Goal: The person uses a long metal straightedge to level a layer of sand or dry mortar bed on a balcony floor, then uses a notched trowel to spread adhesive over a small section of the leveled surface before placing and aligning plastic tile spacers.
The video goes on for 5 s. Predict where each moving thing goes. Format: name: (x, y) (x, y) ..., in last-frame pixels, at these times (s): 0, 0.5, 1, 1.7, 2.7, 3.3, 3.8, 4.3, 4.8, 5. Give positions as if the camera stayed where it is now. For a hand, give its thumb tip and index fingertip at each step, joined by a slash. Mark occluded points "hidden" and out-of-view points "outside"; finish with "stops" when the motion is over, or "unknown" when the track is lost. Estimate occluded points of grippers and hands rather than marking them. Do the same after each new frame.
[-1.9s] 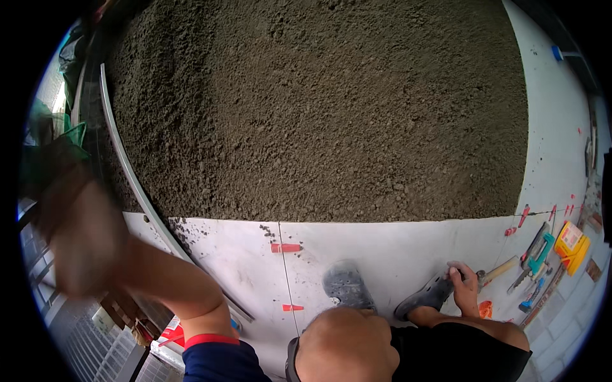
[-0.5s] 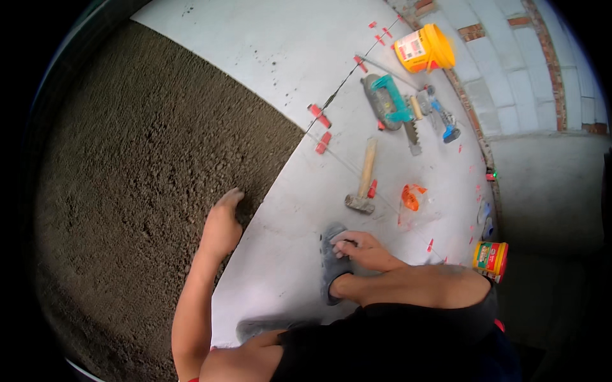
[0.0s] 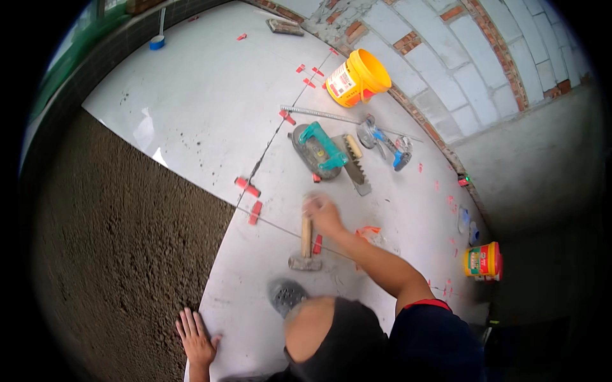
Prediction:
notched trowel with wooden handle: (355, 164) (357, 164) (385, 149) (197, 171) (100, 124) (102, 117) (108, 128) (142, 158) (195, 187) (194, 195)
left hand: (221, 335)/(195, 314) (217, 335)/(194, 314) (254, 327)/(247, 302) (234, 261)/(235, 261) (262, 320)/(238, 318) (251, 323)/(236, 320) (256, 327)/(237, 323) (257, 325)/(232, 327) (251, 322)/(230, 323) (249, 322)/(230, 325)
right hand: (313, 203)/(312, 200) (375, 152)/(365, 157) (404, 150)/(393, 152) (216, 164)/(227, 153) (101, 114)/(111, 108) (101, 106)/(111, 98) (111, 121)/(122, 112) (154, 152)/(165, 144) (216, 184)/(225, 173) (220, 194)/(228, 188)

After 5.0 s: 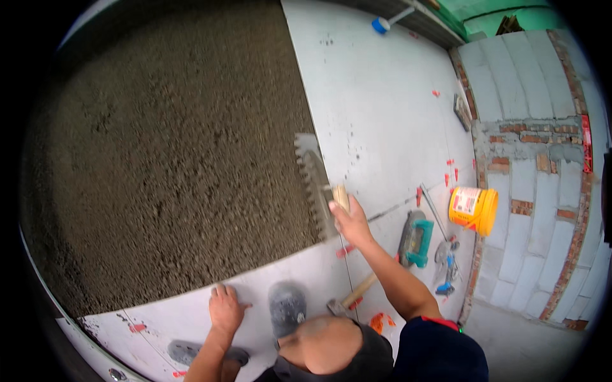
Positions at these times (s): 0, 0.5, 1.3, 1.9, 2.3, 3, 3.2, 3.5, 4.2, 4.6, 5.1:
notched trowel with wooden handle: (318, 187) (308, 22) (309, 25) (308, 72) (295, 43) (332, 144) (340, 135) (346, 151) (319, 179) (285, 72) (252, 35)
left hand: (248, 306)/(230, 297) (223, 305)/(197, 304) (228, 306)/(202, 305) (227, 304)/(201, 301) (228, 300)/(203, 297) (222, 302)/(197, 300) (224, 299)/(200, 298) (220, 302)/(196, 300) (222, 304)/(195, 301) (223, 304)/(190, 298) (219, 307)/(188, 301)
right hand: (334, 205)/(338, 201) (292, 29)/(304, 26) (291, 40)/(301, 33) (287, 95)/(297, 89) (284, 61)/(291, 62) (322, 176)/(327, 155) (322, 165)/(332, 148) (334, 188)/(344, 170) (317, 189)/(315, 194) (276, 70)/(273, 77) (255, 50)/(260, 51)

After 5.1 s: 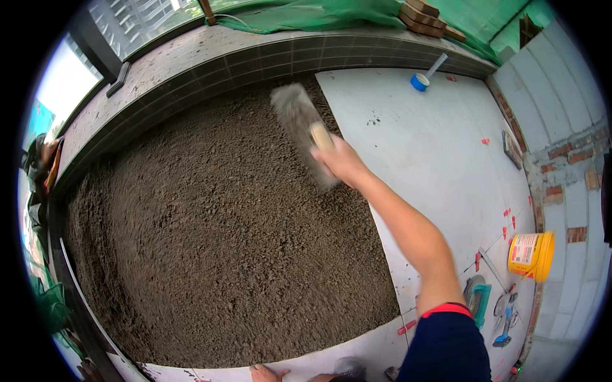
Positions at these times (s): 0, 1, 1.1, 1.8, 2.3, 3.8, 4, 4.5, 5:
notched trowel with wooden handle: (306, 134) (352, 103) (341, 102) (301, 127) (335, 112) (391, 280) (385, 280) (298, 312) (368, 321)
left hand: (289, 370)/(260, 363) (298, 369)/(264, 358) (299, 369)/(265, 359) (294, 367)/(266, 363) (295, 370)/(269, 367) (286, 364)/(265, 362) (286, 364)/(264, 360) (313, 342)/(301, 338) (364, 344)/(358, 331)
right hand: (313, 152)/(318, 149) (361, 90)/(363, 99) (345, 87)/(348, 95) (308, 120)/(315, 132) (335, 94)/(341, 105) (409, 291)/(404, 300) (394, 296)/(389, 300) (298, 366)/(306, 343) (328, 378)/(330, 375)

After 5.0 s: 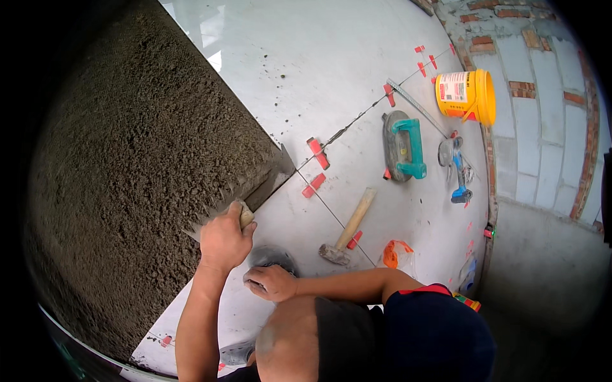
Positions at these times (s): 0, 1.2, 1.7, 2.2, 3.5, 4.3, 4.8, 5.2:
notched trowel with wooden handle: (244, 194) (193, 260) (169, 289) (161, 293) (155, 281) (106, 295) (60, 324) (60, 324)
left hand: (252, 225)/(238, 212) (186, 295)/(179, 284) (155, 321)/(149, 308) (146, 330)/(142, 322) (164, 314)/(169, 301) (127, 322)/(128, 337) (173, 303)/(169, 297) (234, 297)/(235, 297)
right hand: (249, 285)/(249, 282) (254, 282)/(253, 278) (255, 267)/(256, 263) (265, 260)/(269, 257) (180, 331)/(178, 307) (109, 351)/(112, 347) (203, 303)/(210, 286) (406, 260)/(403, 256)

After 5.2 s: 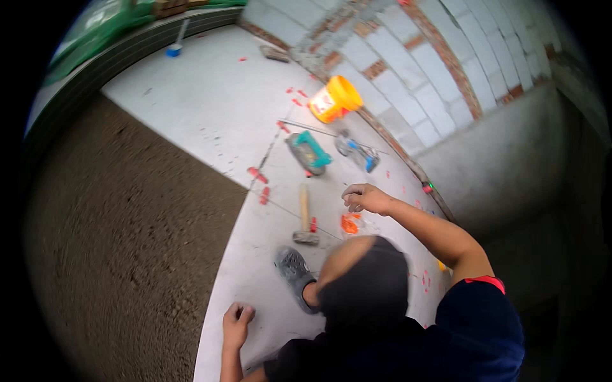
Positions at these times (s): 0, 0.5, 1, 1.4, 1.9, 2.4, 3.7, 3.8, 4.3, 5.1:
clear and orange plastic bag: (352, 223) (352, 223) (352, 238) (351, 238) (349, 224) (349, 224) (349, 224) (349, 224) (349, 224) hidden
bunch of clear plastic tile spacers: hidden hidden hidden (360, 234) (358, 205) (241, 290) (231, 353) (232, 354) (232, 339) (219, 338)
clear plastic tile spacer: hidden hidden hidden hidden hidden hidden (245, 195) (244, 198) (239, 207) (238, 210)
left hand: (249, 309)/(251, 313) (147, 346)/(150, 343) (216, 300)/(200, 288) (204, 310)/(187, 298) (218, 344)/(210, 338) (218, 289)/(226, 270) (233, 346)/(229, 342) (234, 347)/(231, 343) (234, 333)/(233, 332) (222, 332)/(220, 330)
right hand: (347, 200)/(345, 203) (359, 223)/(359, 222) (350, 236)/(351, 235) (360, 238)/(359, 234) (357, 205)/(358, 202) (244, 287)/(235, 282) (257, 192)/(250, 189) (255, 193)/(248, 191) (253, 203)/(246, 204) (250, 205)/(250, 205)

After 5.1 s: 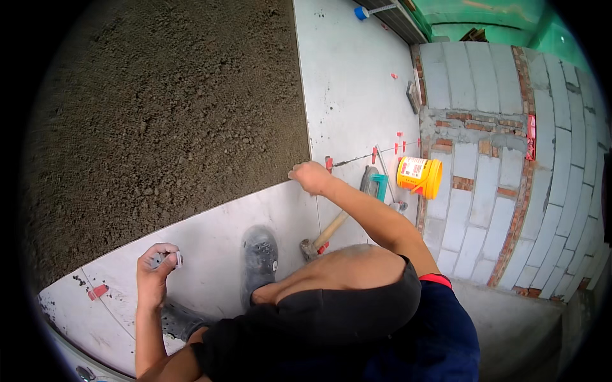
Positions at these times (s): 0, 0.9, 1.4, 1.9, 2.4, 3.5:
bunch of clear plastic tile spacers: (167, 259) (180, 269) (175, 271) (163, 272) (162, 270) (176, 267)
clear plastic tile spacer: hidden (216, 214) (205, 205) (205, 206) (205, 208) (197, 213)
left hand: (175, 257)/(176, 253) (192, 264)/(191, 264) (187, 269)/(185, 267) (173, 267)/(173, 266) (172, 266)/(173, 266) (186, 274)/(185, 252)
right hand: (300, 180)/(299, 180) (228, 222)/(220, 216) (217, 211)/(214, 209) (216, 213)/(216, 212) (218, 215)/(212, 210) (184, 272)/(173, 263)

